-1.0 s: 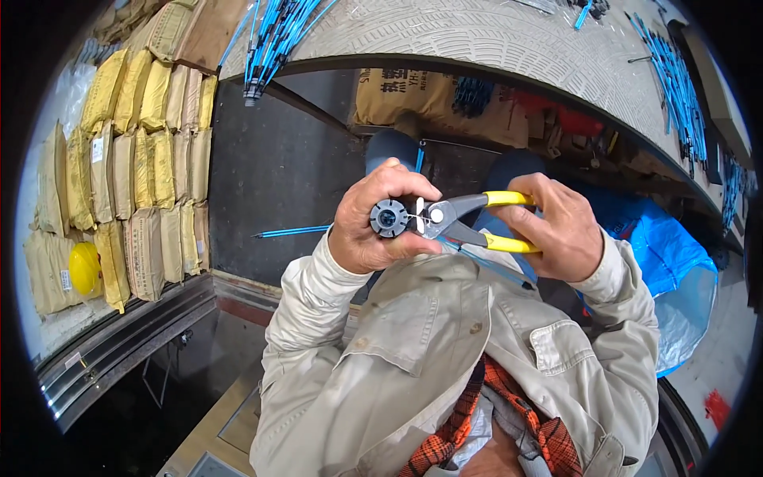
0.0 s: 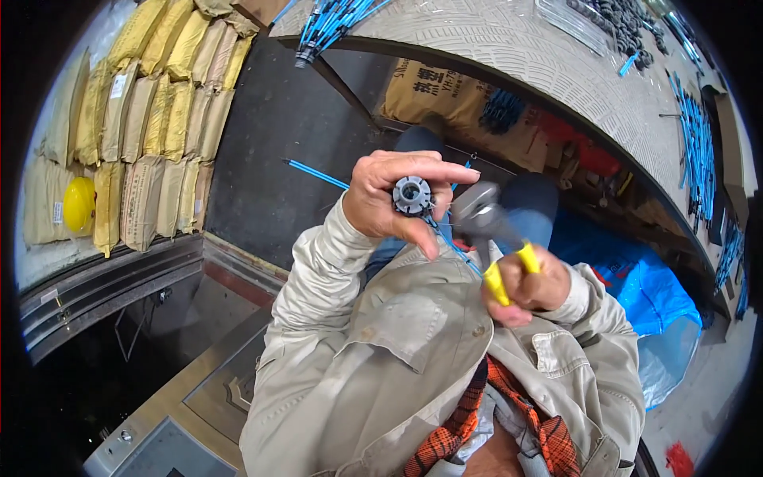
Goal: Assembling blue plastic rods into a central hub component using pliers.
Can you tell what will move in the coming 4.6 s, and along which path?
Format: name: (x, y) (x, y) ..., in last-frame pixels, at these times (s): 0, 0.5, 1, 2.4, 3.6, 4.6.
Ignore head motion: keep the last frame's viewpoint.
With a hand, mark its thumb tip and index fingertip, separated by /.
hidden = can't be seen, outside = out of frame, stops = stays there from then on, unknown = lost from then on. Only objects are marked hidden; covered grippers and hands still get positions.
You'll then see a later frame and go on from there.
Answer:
yellow-handled pliers: (495, 238) (475, 149) (492, 219) (497, 189) (496, 251) (490, 223)
gray hub with blue rods: (411, 197) (426, 214) (396, 224) (388, 199) (402, 239) (406, 202)
left hand: (428, 276)/(466, 180) (479, 238)/(457, 172) (439, 226)/(429, 203) (433, 216)/(430, 186) (452, 286)/(454, 223) (450, 254)/(458, 188)
right hand: (523, 276)/(525, 294) (442, 192)/(439, 178) (527, 207)/(516, 175) (503, 152)/(508, 153) (522, 263)/(512, 205) (537, 229)/(529, 195)

